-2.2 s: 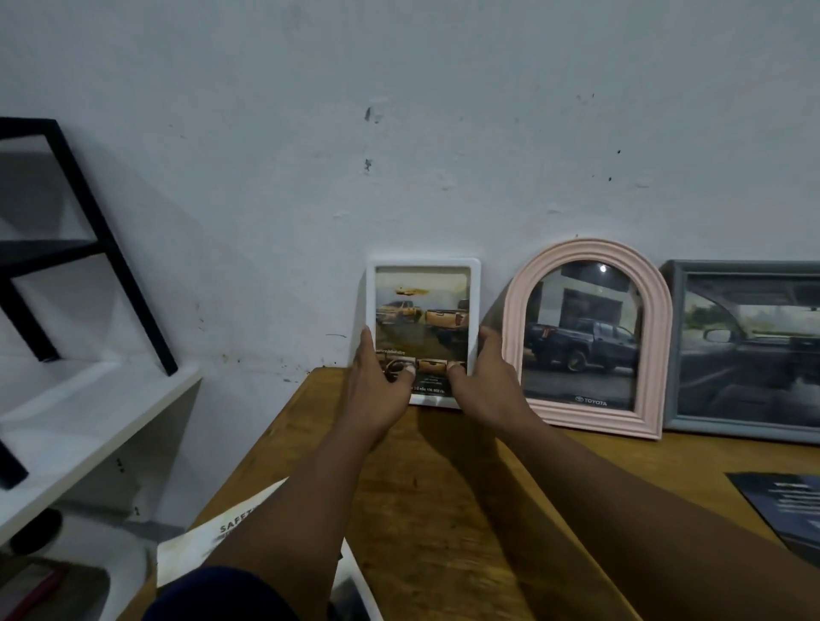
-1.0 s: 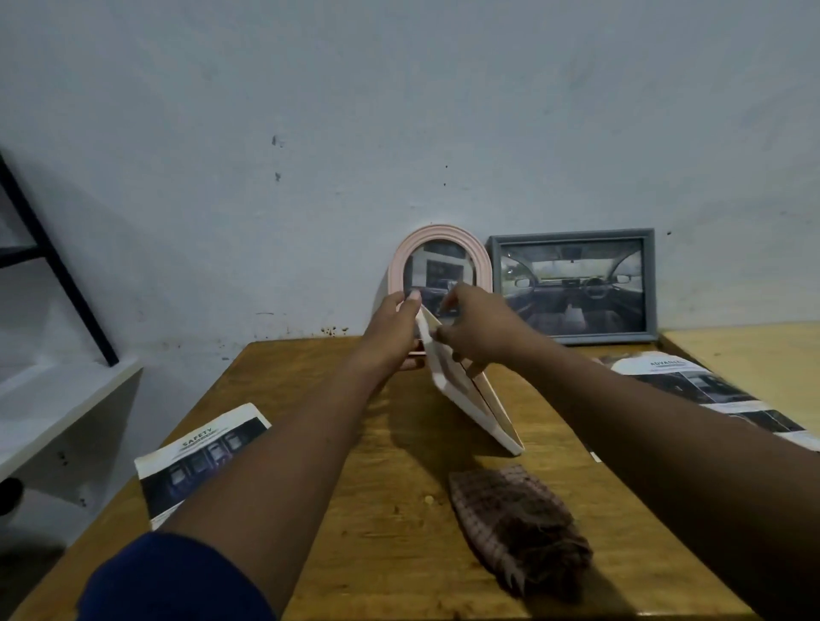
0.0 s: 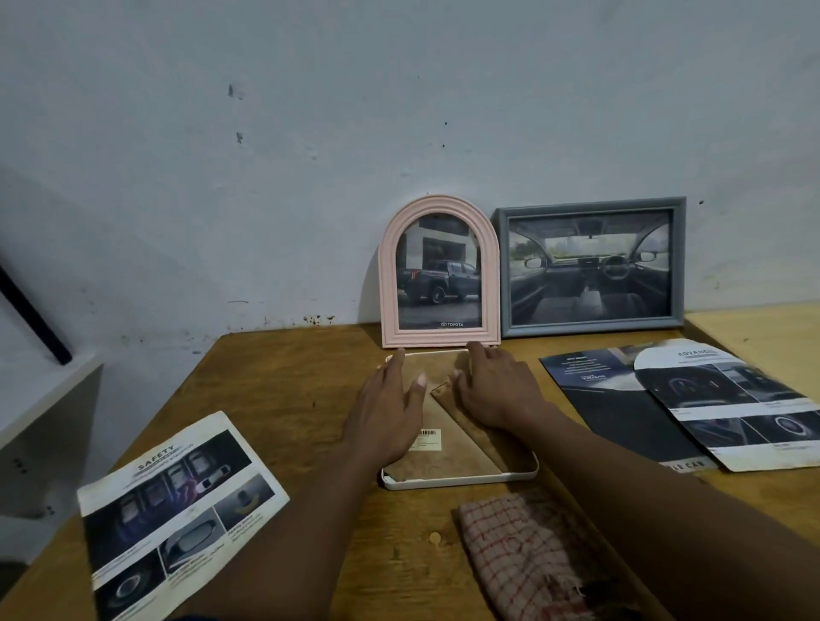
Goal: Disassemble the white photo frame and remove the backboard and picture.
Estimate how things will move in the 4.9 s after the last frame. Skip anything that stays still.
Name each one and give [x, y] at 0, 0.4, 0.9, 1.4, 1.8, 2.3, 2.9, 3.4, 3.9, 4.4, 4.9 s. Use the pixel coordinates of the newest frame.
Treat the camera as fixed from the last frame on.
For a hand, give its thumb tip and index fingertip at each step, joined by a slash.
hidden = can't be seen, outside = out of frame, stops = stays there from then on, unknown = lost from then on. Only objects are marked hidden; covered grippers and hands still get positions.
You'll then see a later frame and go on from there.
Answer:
brown backboard with stand: [451, 421] [455, 422] [452, 406] [452, 403] [447, 396] [490, 338] [615, 416] [605, 417] stops
Double Cab truck picture: hidden hidden hidden hidden hidden [469, 446] [469, 446] [469, 446] [439, 434] [472, 386] [741, 367]
left hand: [423, 374]/[402, 347] [425, 373]/[400, 348] [425, 374]/[394, 333] [438, 383]/[409, 328] [427, 377]/[403, 338] [471, 333]/[438, 288] [588, 422]/[556, 351] [458, 396]/[431, 343] [410, 420]/[390, 378] [438, 394]/[418, 338] [661, 364]/[642, 327]
right hand: [453, 370]/[468, 347] [430, 366]/[475, 335] [436, 342]/[479, 315] [470, 328]/[492, 313] [473, 343]/[495, 306] [512, 324]/[524, 271] [619, 402]/[617, 355] [492, 396]/[498, 345] [457, 424]/[464, 364] [499, 334]/[490, 283] [760, 323]/[744, 282]

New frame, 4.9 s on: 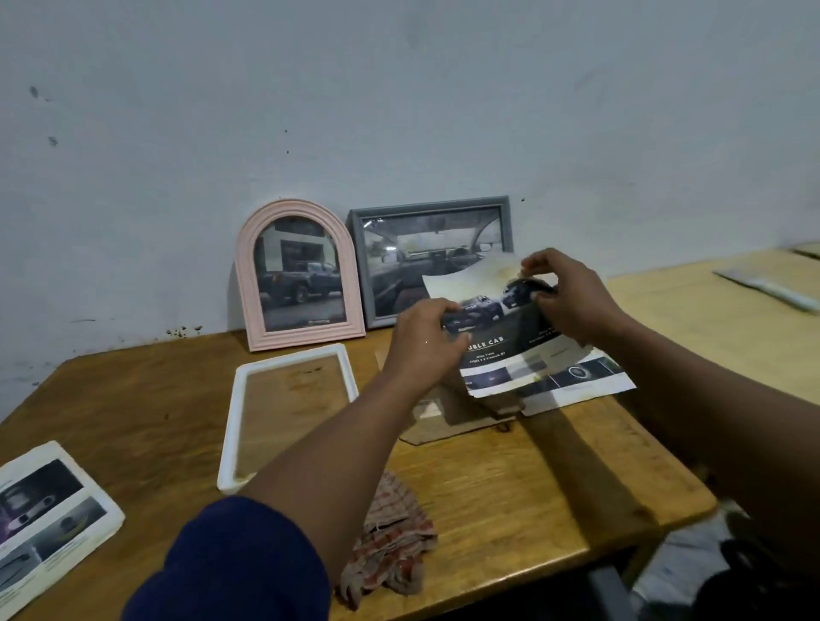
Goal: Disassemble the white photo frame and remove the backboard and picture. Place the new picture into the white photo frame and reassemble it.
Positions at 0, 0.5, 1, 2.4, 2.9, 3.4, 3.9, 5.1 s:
brown backboard with stand: [442, 403] [442, 403] [442, 403] [442, 403] [442, 403] [442, 403] [442, 403] [429, 388]
Double Cab truck picture: [502, 327] [550, 362] [527, 371] stops
Safety picture with yellow truck on reverse: [45, 519] [45, 519] [45, 519] [30, 530] [252, 381] [297, 412] [297, 411] [303, 410]
left hand: [471, 334]/[458, 305] [522, 370]/[513, 360] [435, 347]/[431, 335] outside [198, 396]/[184, 360] [252, 418]/[253, 397] [260, 431]/[256, 404] [276, 417]/[268, 387]
right hand: [539, 293]/[526, 262] [557, 347]/[547, 326] [452, 334]/[448, 311] [50, 528]/[57, 452] [277, 347]/[252, 320] [319, 409]/[319, 385] [316, 412]/[317, 389] [411, 388]/[421, 360]

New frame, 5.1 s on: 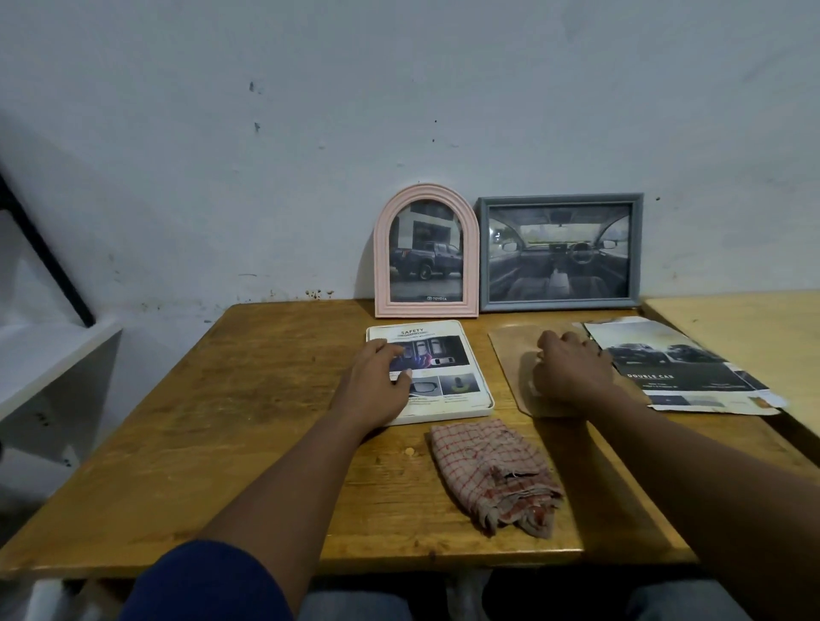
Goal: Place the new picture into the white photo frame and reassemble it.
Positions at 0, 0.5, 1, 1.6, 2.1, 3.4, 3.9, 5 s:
white photo frame: [428, 373] [428, 373] [428, 373] [428, 373] [428, 373] [439, 362] [394, 325] [421, 371]
brown backboard with stand: [551, 369] [541, 354] [412, 374] [418, 372] [417, 374] [442, 360] [404, 330] hidden
left hand: [408, 371]/[401, 345] [414, 365]/[404, 346] [379, 351]/[383, 331] [391, 358]/[387, 334] [396, 354]/[387, 328] [409, 329]/[398, 312] [391, 223]/[377, 237] [395, 357]/[381, 331]
right hand: [531, 367]/[540, 343] [534, 352]/[538, 334] [420, 358]/[416, 344] [423, 351]/[427, 342] [421, 353]/[426, 345] [484, 307]/[477, 312] [421, 238]/[411, 240] [455, 366]/[458, 340]

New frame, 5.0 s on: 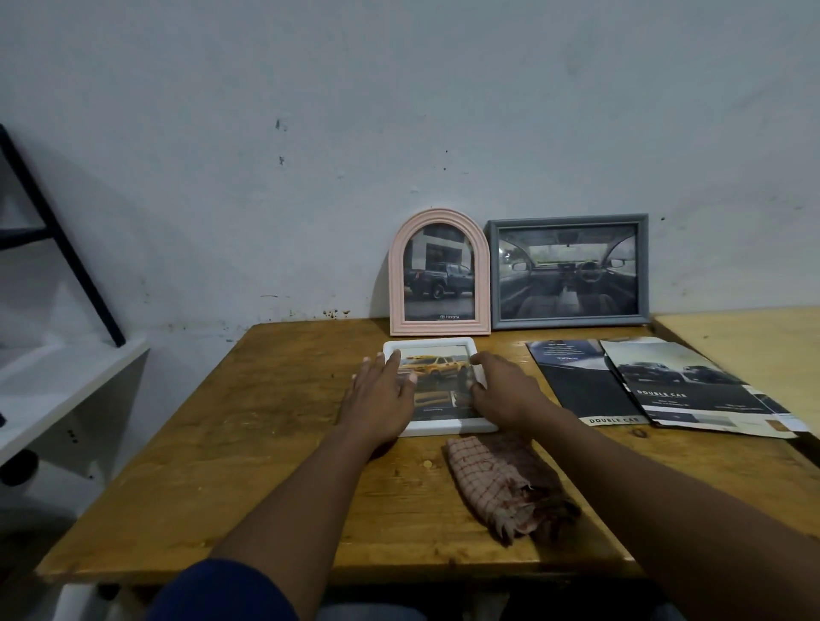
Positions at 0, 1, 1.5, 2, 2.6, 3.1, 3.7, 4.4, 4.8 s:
red checkered cloth: [510, 487] [495, 417] [416, 381] [436, 368] [436, 375] [428, 401] [441, 426] [455, 352] [474, 393]
left hand: [411, 373]/[397, 348] [402, 380]/[390, 350] [395, 365]/[373, 323] [397, 364]/[366, 332] [385, 352]/[368, 341] [399, 359]/[388, 347] [399, 361]/[387, 350] [428, 391]/[407, 355] [424, 384]/[399, 352]
right hand: [469, 381]/[471, 356] [476, 386]/[463, 383] [398, 354]/[393, 355] [425, 381]/[440, 343] [426, 395]/[435, 359] [438, 404]/[419, 389] [449, 430]/[419, 410] [455, 349]/[451, 338] [477, 398]/[470, 371]

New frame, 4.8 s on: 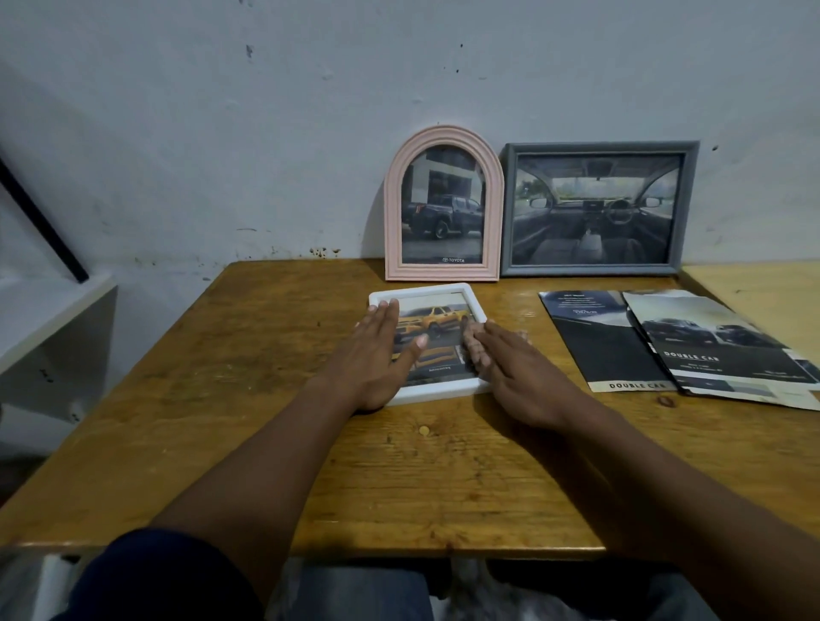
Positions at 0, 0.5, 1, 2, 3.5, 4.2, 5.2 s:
white photo frame: [432, 343] [432, 343] [432, 343] [432, 343] [432, 343] [439, 341] [319, 211]
Safety picture with yellow truck on reverse: [433, 342] [433, 342] [433, 342] [433, 342] [433, 342] [440, 342] [311, 205]
red checkered cloth: [478, 348] [431, 398] [437, 385] [389, 312] [500, 340] [492, 425] [492, 425]
left hand: [422, 338]/[395, 300] [402, 298]/[385, 278] [437, 385]/[434, 344] [371, 295]/[340, 262] [399, 312]/[382, 268] [401, 330]/[391, 306] [313, 244]/[264, 199]
right hand: [482, 356]/[475, 324] [446, 326]/[419, 328] [456, 334]/[462, 314] [412, 305]/[402, 286] [509, 322]/[493, 327] [475, 325]/[493, 318] [349, 255]/[363, 199]

